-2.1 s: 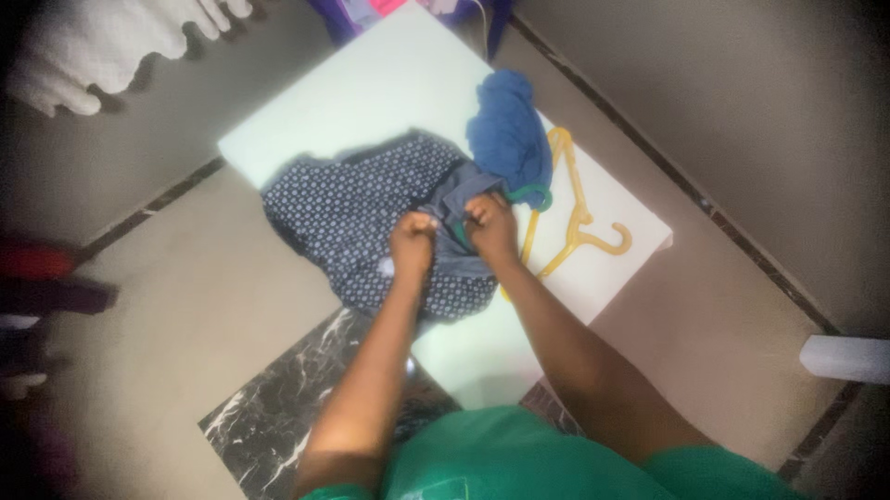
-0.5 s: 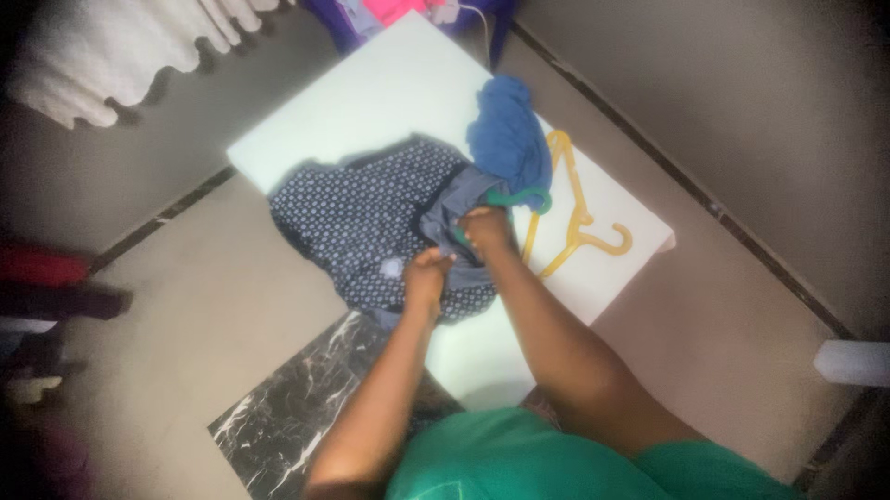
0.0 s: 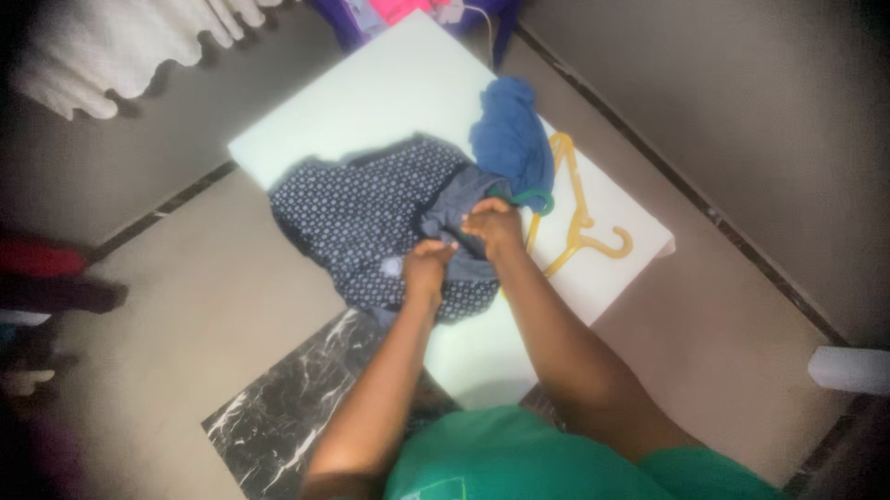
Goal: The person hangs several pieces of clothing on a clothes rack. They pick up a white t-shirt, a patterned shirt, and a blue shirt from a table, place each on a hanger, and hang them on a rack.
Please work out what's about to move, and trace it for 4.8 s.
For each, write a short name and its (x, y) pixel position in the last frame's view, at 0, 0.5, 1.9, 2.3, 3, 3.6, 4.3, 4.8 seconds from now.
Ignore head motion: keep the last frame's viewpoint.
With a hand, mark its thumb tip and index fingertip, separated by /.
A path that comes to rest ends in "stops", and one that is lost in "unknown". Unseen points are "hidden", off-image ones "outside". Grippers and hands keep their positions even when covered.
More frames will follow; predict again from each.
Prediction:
navy patterned shirt with grey collar: (384, 225) (382, 223) (387, 221) (389, 237) (230, 475) outside outside outside
green plastic hanger: (506, 199) (506, 199) (491, 201) (446, 153) (139, 348) outside outside outside
left hand: (455, 248)/(449, 249) (455, 233)/(458, 230) (446, 242)/(437, 228) (379, 260)/(368, 249) (163, 343)/(137, 319) outside outside outside
right hand: (469, 217)/(477, 211) (465, 222)/(472, 217) (482, 222)/(499, 218) (441, 178)/(464, 187) (217, 291)/(205, 258) (4, 406)/outside outside outside

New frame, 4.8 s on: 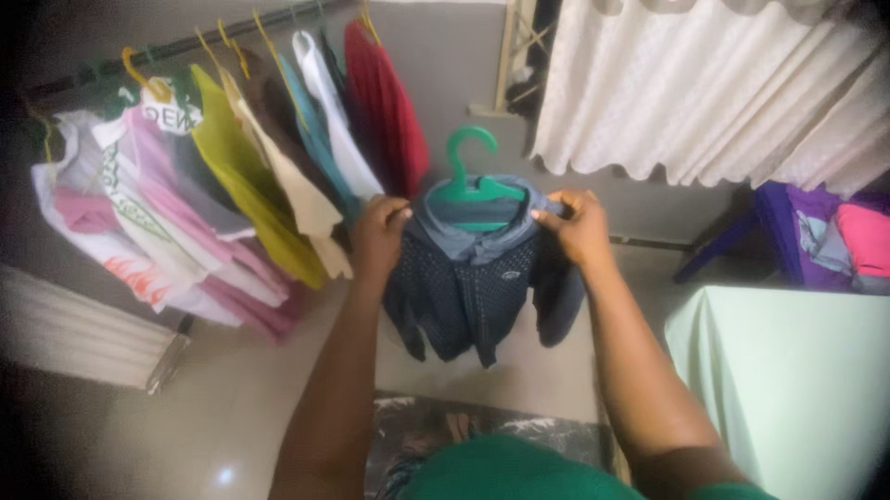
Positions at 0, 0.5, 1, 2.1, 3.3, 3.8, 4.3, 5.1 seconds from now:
navy patterned shirt with grey collar: (481, 278) (493, 249) (501, 193) (444, 177) (454, 146) (439, 194) stops
green plastic hanger: (473, 190) (420, 134) (371, 64) (319, 51) (338, 41) (338, 41) hidden hidden
left hand: (409, 211)/(403, 205) (329, 149)/(323, 129) (283, 128)/(287, 114) (261, 108)/(286, 97) (275, 123)/(303, 111) (368, 151)/(422, 140) (645, 256)/(711, 285) outside
right hand: (536, 215)/(547, 203) (532, 185)/(535, 179) (475, 125)/(481, 116) (389, 92)/(395, 89) (420, 96)/(436, 77) (618, 255)/(589, 219) outside outside

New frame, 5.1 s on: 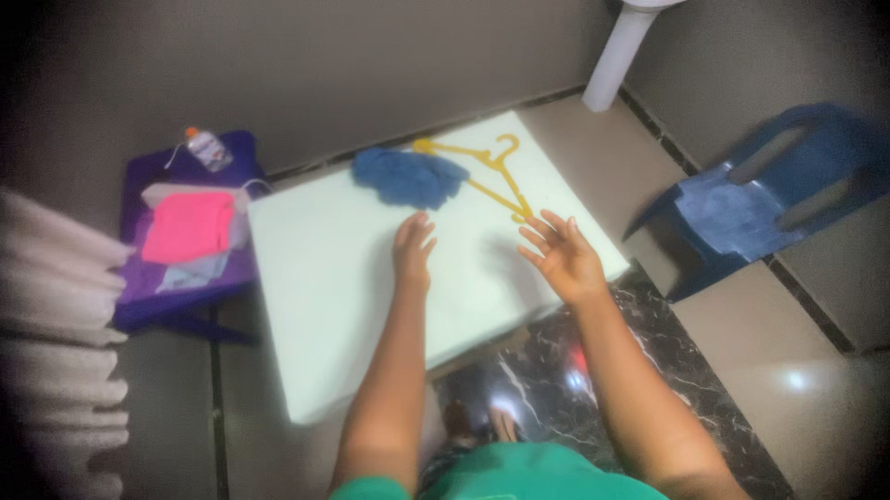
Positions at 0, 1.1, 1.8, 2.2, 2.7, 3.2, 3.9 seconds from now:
blue polo shirt: (409, 178) (438, 249) (410, 193) (427, 243) (444, 244) (435, 249) (407, 205)
yellow plastic hanger: (488, 164) (488, 164) (488, 164) (488, 164) (488, 164) (468, 148) (461, 136)
left hand: (420, 224)/(420, 218) (427, 246)/(426, 249) (297, 210)/(304, 186) (369, 262)/(359, 274) (405, 252)/(397, 283) (400, 192)/(381, 194) (374, 99)/(355, 94)
right hand: (572, 219)/(542, 213) (448, 179)/(435, 177) (518, 108)/(501, 98) (502, 213)/(491, 202) (489, 208)/(490, 203) (493, 171)/(500, 163) (492, 135)/(491, 135)

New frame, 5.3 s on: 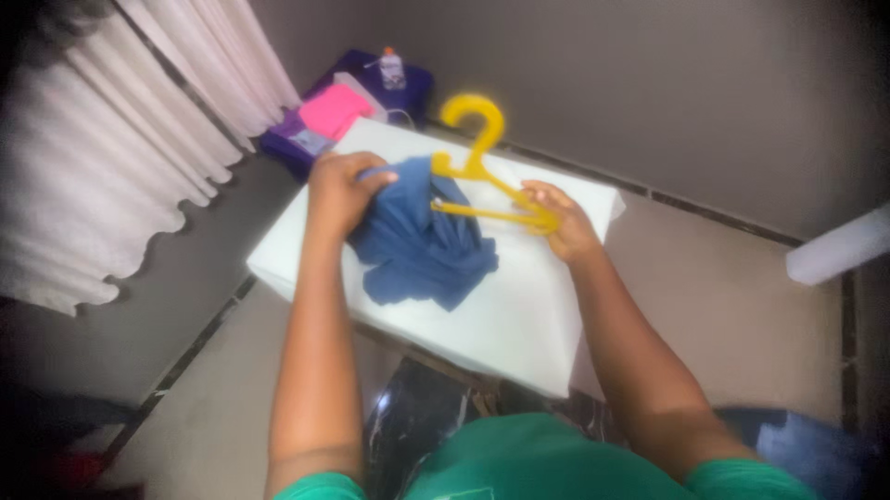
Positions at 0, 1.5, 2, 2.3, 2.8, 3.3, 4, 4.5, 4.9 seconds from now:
blue polo shirt: (420, 239) (438, 262) (411, 331) (207, 400) (362, 306) (387, 306) (397, 296) (393, 298) (397, 307)
yellow plastic hanger: (473, 178) (410, 214) (359, 305) (254, 324) (362, 192) (414, 211) (412, 207) (438, 238) (452, 242)
left hand: (396, 179)/(383, 169) (332, 276)/(321, 267) (199, 345)/(155, 354) (263, 423)/(246, 437) (339, 394)/(334, 394) (349, 409)/(348, 402) (466, 358)/(459, 350) (451, 307)/(438, 304) (455, 287)/(443, 274)
right hand: (534, 198)/(520, 189) (492, 185)/(495, 156) (421, 301)/(425, 288) (350, 335)/(350, 332) (395, 224)/(391, 225) (429, 228)/(435, 227) (430, 222)/(431, 220) (458, 230)/(469, 224) (467, 233)/(457, 226)

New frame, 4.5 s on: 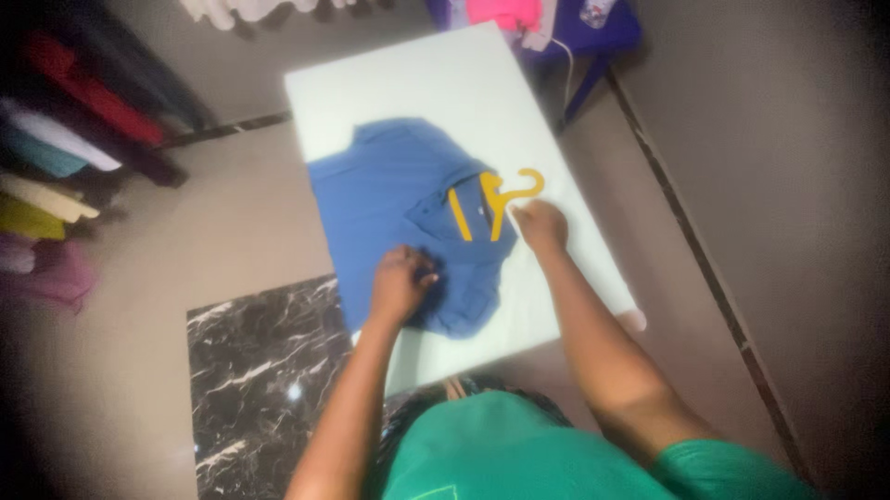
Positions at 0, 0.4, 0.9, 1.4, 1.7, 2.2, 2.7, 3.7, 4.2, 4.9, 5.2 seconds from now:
blue polo shirt: (400, 222) (398, 231) (401, 229) (402, 222) (402, 223) (403, 231) (398, 232) (403, 239) stops
yellow plastic hanger: (489, 201) (497, 216) (511, 212) stops
left hand: (434, 279)/(426, 267) (455, 264)/(455, 244) (416, 258)/(420, 246) (427, 258)/(421, 245) (425, 257)/(414, 237) (421, 244)/(419, 229) (421, 241)/(420, 238) (419, 239)/(425, 245) (423, 247)/(427, 245) (434, 246)/(430, 241) (435, 248)/(430, 243)
right hand: (512, 210)/(527, 214) (516, 221)/(514, 207) (452, 212)/(475, 223) (462, 226)/(474, 226) (464, 236)/(470, 231) (475, 252)/(466, 240) (439, 218)/(436, 216) (430, 225)/(429, 228) (435, 226)/(433, 228) (437, 228)/(435, 232) (439, 233)/(438, 237)

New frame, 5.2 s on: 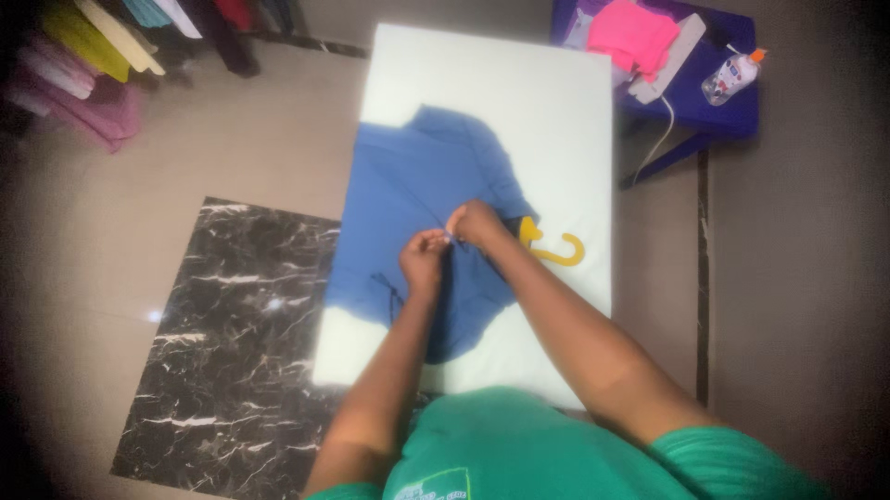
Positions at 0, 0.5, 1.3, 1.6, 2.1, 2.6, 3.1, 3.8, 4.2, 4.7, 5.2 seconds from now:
left hand: (443, 241)/(442, 234) (445, 241)/(441, 235) (444, 239)/(445, 239) (440, 237)/(443, 235) (435, 234)/(436, 233) (438, 232)/(438, 233) (454, 249)/(455, 259) (454, 247)/(454, 244) stops
right hand: (454, 230)/(451, 232) (451, 230)/(452, 232) (458, 229)/(453, 228) (458, 225)/(457, 219) (471, 238)/(468, 235) (470, 233)/(469, 235) (472, 230)/(468, 232) (470, 234)/(467, 238) (472, 233)/(467, 238) (471, 234)/(465, 240) (459, 239)/(462, 240)

